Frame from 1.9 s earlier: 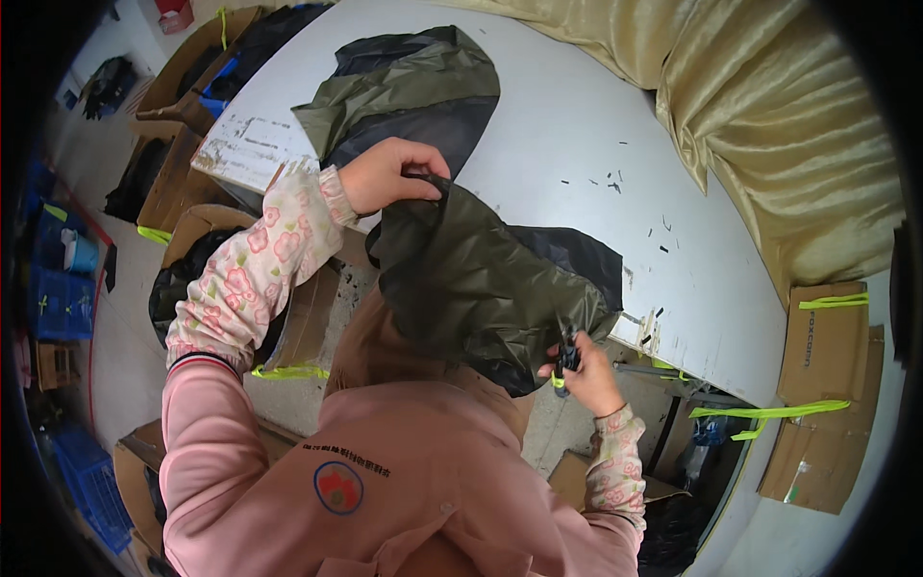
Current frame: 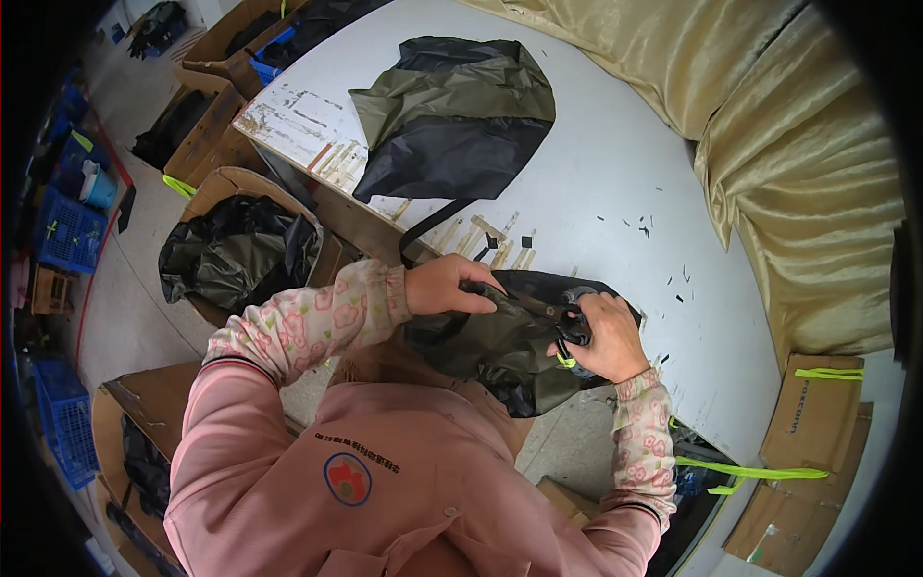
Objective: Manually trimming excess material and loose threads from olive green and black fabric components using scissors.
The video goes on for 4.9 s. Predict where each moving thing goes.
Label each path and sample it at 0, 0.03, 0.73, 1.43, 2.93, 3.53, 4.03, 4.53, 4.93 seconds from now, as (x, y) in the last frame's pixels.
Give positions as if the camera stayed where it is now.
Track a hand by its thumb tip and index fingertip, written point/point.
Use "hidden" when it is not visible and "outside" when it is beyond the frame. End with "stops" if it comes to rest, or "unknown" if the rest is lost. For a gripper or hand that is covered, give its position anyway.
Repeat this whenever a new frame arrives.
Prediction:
black scissors with neon-wrapped handle: (555, 317) (555, 318) (553, 323) (550, 325) (634, 303) (559, 375) (587, 385) (548, 380) (584, 385)
olive and black fabric piece: (512, 340) (512, 341) (511, 342) (511, 344) (516, 316) (534, 265) (539, 277) (535, 283) (530, 275)
left hand: (491, 313)/(501, 300) (491, 313)/(501, 301) (492, 315)/(502, 303) (496, 325)/(506, 313) (517, 235)/(529, 228) (509, 342)/(534, 326) (481, 330)/(495, 332) (474, 325)/(489, 327) (506, 348)/(522, 338)
right hand: (556, 349)/(585, 318) (555, 350)/(585, 318) (549, 354)/(585, 335) (549, 355)/(585, 337) (615, 318)/(626, 312) (543, 377)/(563, 374) (562, 385)/(576, 386) (540, 386)/(553, 372) (561, 373)/(576, 377)

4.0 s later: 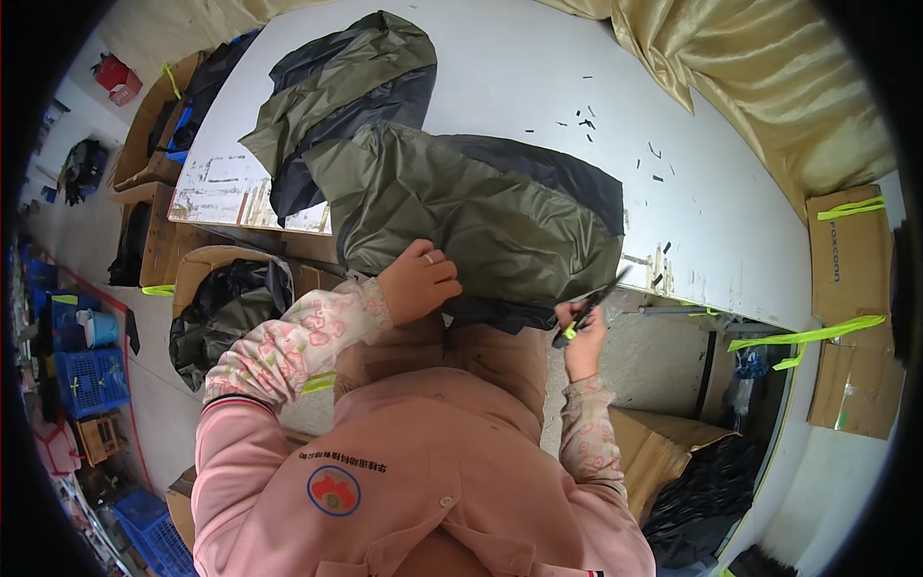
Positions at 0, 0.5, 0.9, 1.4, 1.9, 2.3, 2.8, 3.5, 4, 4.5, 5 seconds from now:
black scissors with neon-wrapped handle: (588, 306) (535, 318) (569, 310) (566, 316) (573, 319) (573, 320) (554, 324) (641, 272) (660, 268) (637, 271) (549, 220)
olive and black fabric piece: (483, 216) (473, 226) (457, 221) (450, 223) (451, 229) (454, 231) (442, 232) (473, 245) (489, 249) (478, 244) (278, 306)
left hand: (443, 295)/(456, 291) (428, 294)/(440, 289) (463, 304)/(471, 288) (504, 317)/(511, 310) (505, 317)/(510, 312) (505, 318)/(510, 314) (513, 322)/(515, 316) (406, 314)/(409, 295) (411, 271)/(420, 266) (385, 265)/(389, 267) (176, 267)/(191, 276)
right hand: (561, 315)/(577, 310) (529, 326)/(534, 307) (539, 306)/(555, 305) (538, 321)/(555, 317) (583, 351)/(609, 319) (586, 348)/(609, 324) (532, 335)/(549, 319) (614, 290)/(624, 285) (637, 287)/(649, 290) (613, 287)/(626, 289) (521, 249)/(538, 242)

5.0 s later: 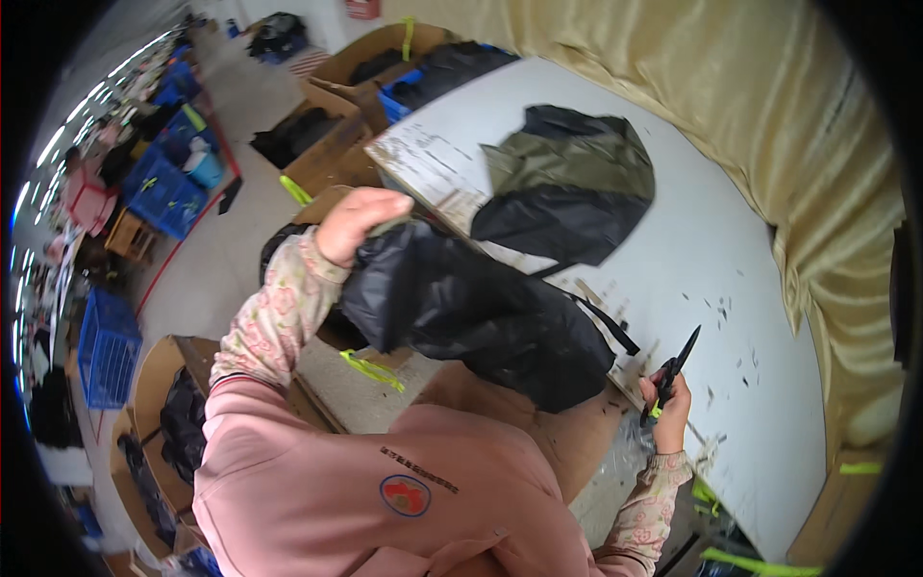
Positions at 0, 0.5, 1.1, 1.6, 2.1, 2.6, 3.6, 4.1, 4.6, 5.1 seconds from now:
black scissors with neon-wrapped handle: (672, 372) (563, 328) (601, 339) (606, 355) (617, 359) (617, 361) (614, 372) (608, 377) (658, 368) (820, 527)
olive and black fabric piece: (476, 310) (476, 351) (510, 370) (505, 368) (510, 372) (511, 372) (511, 375) (513, 377) (441, 310) (379, 293)
left hand: (408, 208)/(413, 226) (519, 318)/(515, 318) (532, 334)/(545, 324) (535, 327)/(541, 327) (542, 337)/(548, 335) (543, 342)/(548, 340) (545, 351)/(550, 349) (543, 358)/(551, 354) (354, 216)/(361, 215) (449, 203)/(445, 195)
right hand: (641, 382)/(655, 383) (526, 339)/(550, 316) (553, 358)/(576, 344) (625, 372)/(650, 358) (636, 371)/(663, 372) (637, 371)/(660, 377) (611, 402)/(647, 387) (602, 406)/(636, 392) (638, 386)/(659, 383) unknown

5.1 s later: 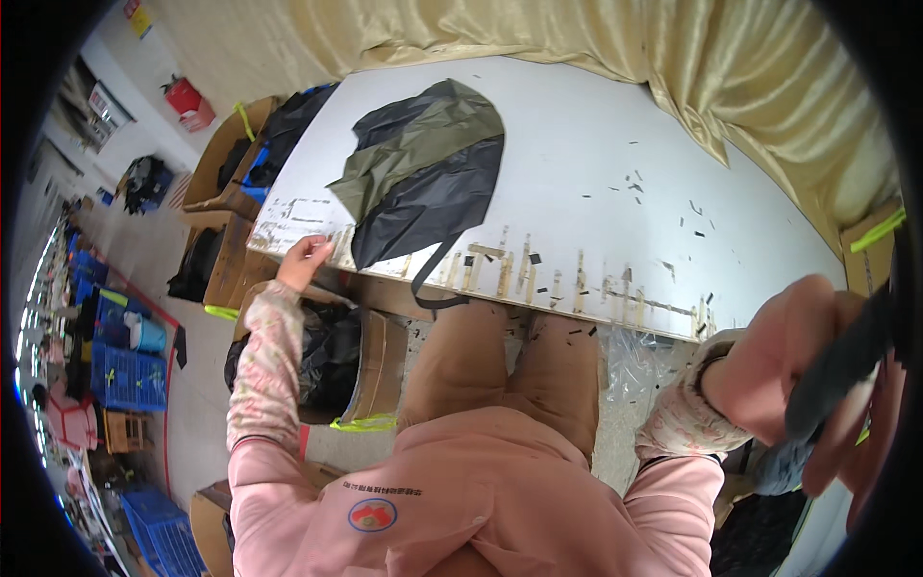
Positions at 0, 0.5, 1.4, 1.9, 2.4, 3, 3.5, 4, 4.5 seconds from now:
black scissors with neon-wrapped handle: (844, 375) hidden hidden (778, 292) (596, 292) (735, 236) (677, 290) (692, 304) (672, 288)
olive and black fabric piece: (423, 170) (435, 168) (456, 234) (496, 248) (487, 286) (529, 244) (524, 311) (529, 321) (519, 324)
left hand: (331, 250)/(326, 244) (432, 244)/(426, 260) (426, 279)/(404, 270) (516, 339)/(517, 331) (400, 210)/(381, 197) (363, 345)/(366, 324) (474, 320)/(477, 296) (433, 286)/(427, 277) (443, 306)/(443, 293)
right hand: (868, 425)/(854, 367) (847, 493)/(851, 465) unknown

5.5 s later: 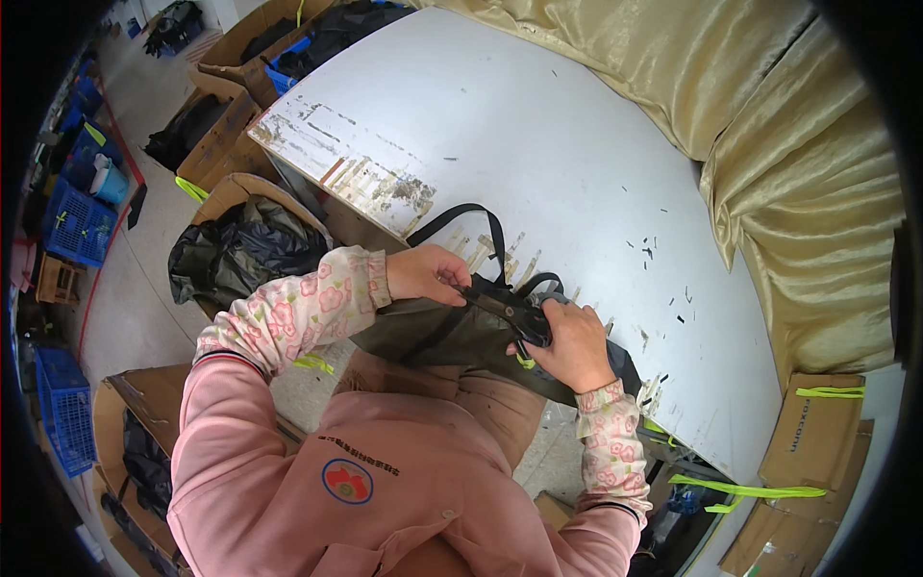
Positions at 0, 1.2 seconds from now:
black scissors with neon-wrapped handle: (516, 316) (535, 325)

